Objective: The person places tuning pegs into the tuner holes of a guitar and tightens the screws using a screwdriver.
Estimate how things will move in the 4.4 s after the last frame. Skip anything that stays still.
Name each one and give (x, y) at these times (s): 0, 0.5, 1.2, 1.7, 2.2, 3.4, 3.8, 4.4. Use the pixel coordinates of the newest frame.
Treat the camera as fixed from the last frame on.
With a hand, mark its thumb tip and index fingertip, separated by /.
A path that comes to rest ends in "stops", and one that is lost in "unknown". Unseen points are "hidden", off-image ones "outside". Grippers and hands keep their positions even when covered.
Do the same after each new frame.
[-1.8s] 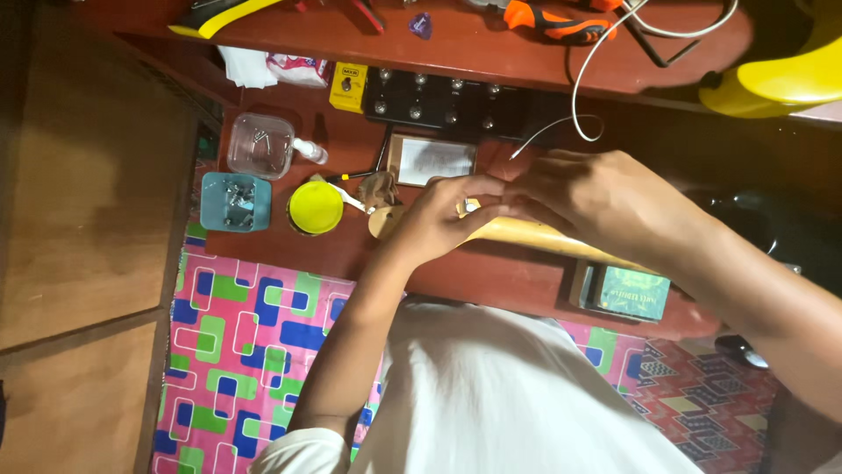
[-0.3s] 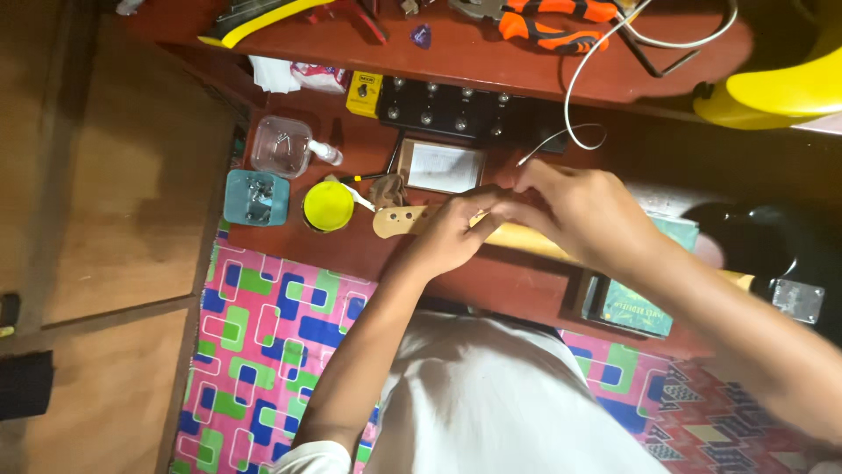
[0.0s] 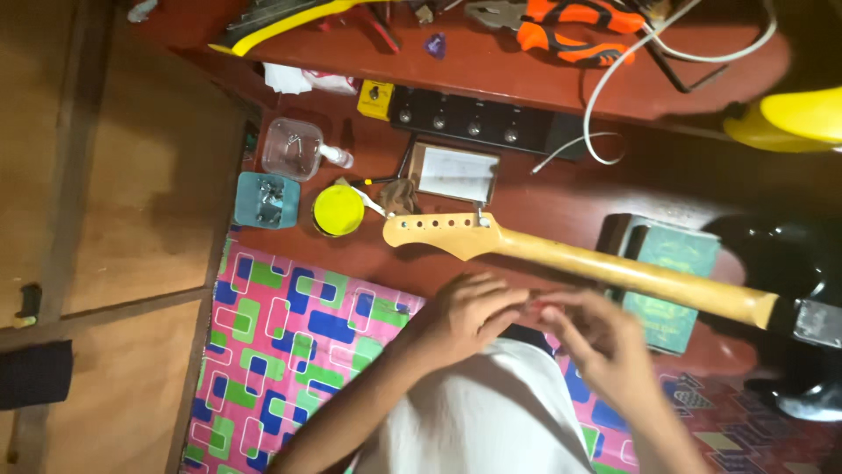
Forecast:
red-handled screwdriver: (533, 305) (451, 272) hidden hidden hidden hidden hidden hidden
chrome tuning peg: hidden hidden hidden hidden hidden (456, 251) (477, 227) (473, 214)
left hand: (517, 311)/(526, 298) (331, 267)/(328, 268) (263, 207)/(267, 218) (253, 201)/(260, 205) (261, 204)/(268, 197) (443, 247)/(454, 248) (458, 229)/(465, 236) (455, 225)/(454, 198)
right hand: (544, 318)/(534, 303) (458, 282)/(465, 273) (454, 257)/(457, 258) (435, 255)/(444, 253) (428, 253)/(438, 251) (446, 263)/(447, 256) (462, 223)/(467, 217) (467, 201)/(464, 196)

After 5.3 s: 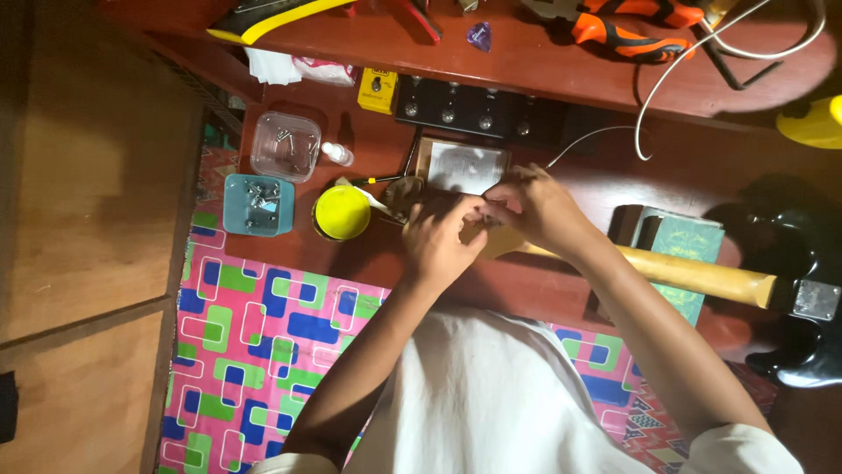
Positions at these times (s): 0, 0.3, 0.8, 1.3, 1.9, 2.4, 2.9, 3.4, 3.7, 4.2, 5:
left hand: (488, 230)/(486, 206) (487, 225)/(486, 208) (487, 227)/(486, 207) (492, 229)/(487, 202) (403, 302)/(410, 258) (181, 244)/(183, 220) (202, 234)/(197, 220) (193, 232)/(184, 218) (195, 230)/(185, 217) (174, 234)/(176, 224) (484, 313)/(490, 313)
right hand: (485, 210)/(485, 203) (492, 212)/(494, 199) (487, 215)/(486, 204) (487, 209)/(495, 215) (404, 286)/(401, 281) (219, 222)/(224, 233) (235, 211)/(235, 228) (245, 208)/(249, 223) (254, 216)/(261, 224) (181, 224)/(189, 220) (496, 330)/(492, 338)

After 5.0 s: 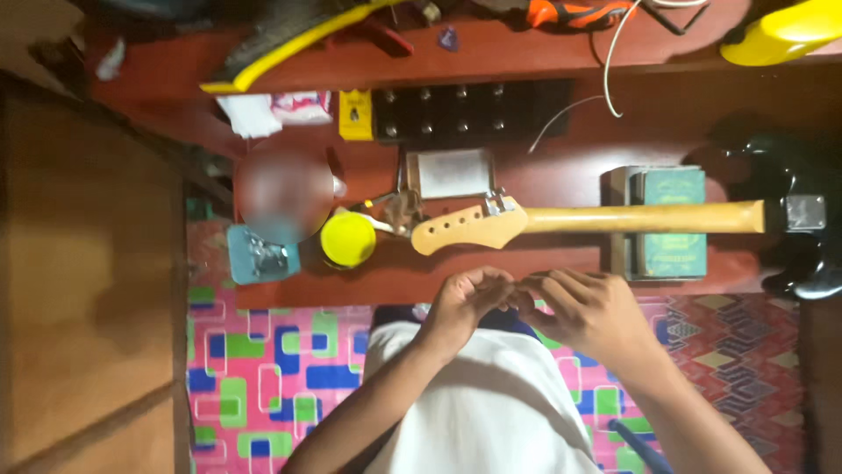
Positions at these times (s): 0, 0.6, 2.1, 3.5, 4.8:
left hand: (513, 284)/(518, 284) (523, 237)/(514, 235) (484, 209)/(491, 199) (397, 252)/(400, 243) (493, 212)/(494, 202)
right hand: (532, 289)/(530, 296) (529, 245)/(525, 232) (507, 219)/(504, 218) (479, 267)/(491, 252) (588, 202)/(583, 197)

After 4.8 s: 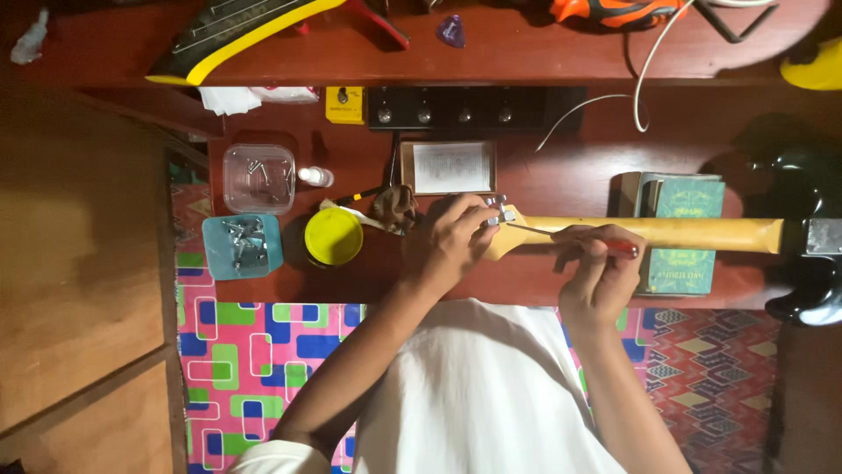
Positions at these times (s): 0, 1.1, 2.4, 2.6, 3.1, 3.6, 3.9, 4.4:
red-handled screwdriver: (585, 241) (578, 234) (559, 235) (562, 236) (558, 226) (545, 218) (545, 207) (557, 206)
left hand: (493, 231)/(495, 220) (490, 232)/(491, 222) (530, 236)/(531, 207) (577, 250)/(578, 227) (574, 235)/(578, 217) (559, 234)/(568, 208) (560, 222)/(558, 201) (556, 217)/(573, 203)
right hand: (601, 244)/(594, 231) (595, 236)/(588, 224) (547, 233)/(555, 225) (558, 240)/(564, 230) (556, 229)/(561, 221) (543, 225)/(552, 214) (531, 226)/(551, 210) (549, 218)/(568, 205)

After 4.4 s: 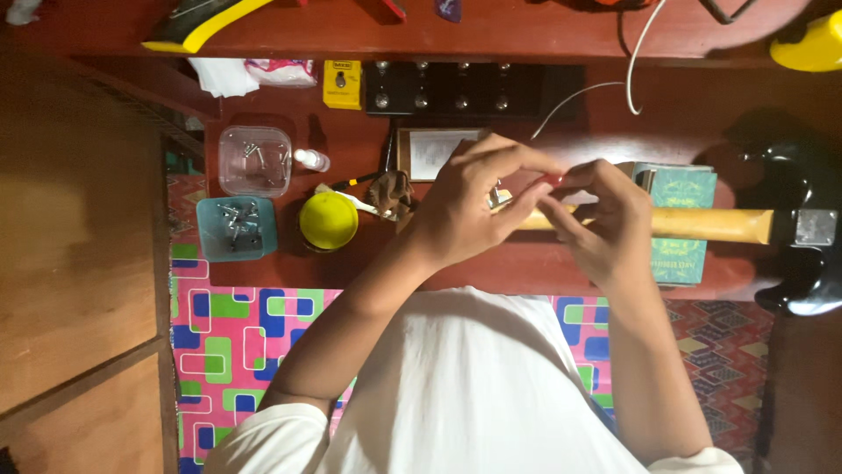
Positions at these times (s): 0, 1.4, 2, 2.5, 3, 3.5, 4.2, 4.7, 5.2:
red-handled screwdriver: (549, 180) (540, 189) (548, 193) (545, 192) (541, 190) (535, 195) (543, 220) (361, 272) (245, 263)
left hand: (548, 188)/(564, 173) (561, 205)/(570, 168) (563, 208)/(568, 185) (562, 208)/(573, 183) (546, 201)/(562, 181) (542, 212)/(556, 194) (556, 233)/(569, 210) (373, 269)/(372, 244) (254, 266)/(264, 244)
right hand: (542, 196)/(560, 183) (523, 202)/(542, 182) (536, 204)/(558, 200) (540, 198)/(558, 195) (536, 202)/(545, 194) (534, 206)/(544, 206) (512, 235)/(542, 216) (479, 191)/(484, 183) (489, 176)/(482, 172)

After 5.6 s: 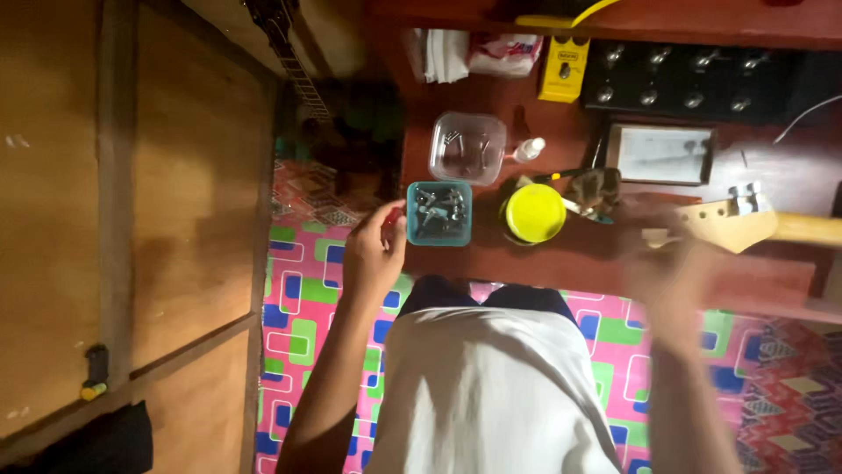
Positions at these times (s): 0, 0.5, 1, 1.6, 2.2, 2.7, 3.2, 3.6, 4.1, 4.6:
red-handled screwdriver: (393, 217) (354, 227) (430, 246) (596, 224) (759, 201) (738, 186) (750, 225) (730, 216) (724, 239) (521, 281)
chrome tuning peg: hidden hidden (497, 232) (755, 273) (736, 214) (734, 207) (729, 198) (727, 204) (719, 204) (719, 204)
left hand: (400, 219)/(403, 204) (363, 229)/(365, 210) (469, 245)/(468, 234) (775, 271)/(784, 263) (782, 205)/(755, 214) (759, 191)/(744, 189) (770, 223)/(784, 206) (745, 225)/(752, 207) (747, 239)/(745, 230) (532, 282)/(527, 274)
right hand: (637, 230)/(628, 213) (453, 220)/(447, 230) (487, 243)/(500, 229) (801, 291)/(785, 255) (755, 233)/(779, 218) (756, 229)/(775, 208) (751, 231)/(759, 210) (790, 249)/(802, 228) (778, 269)/(794, 269) (584, 287)/(582, 279)

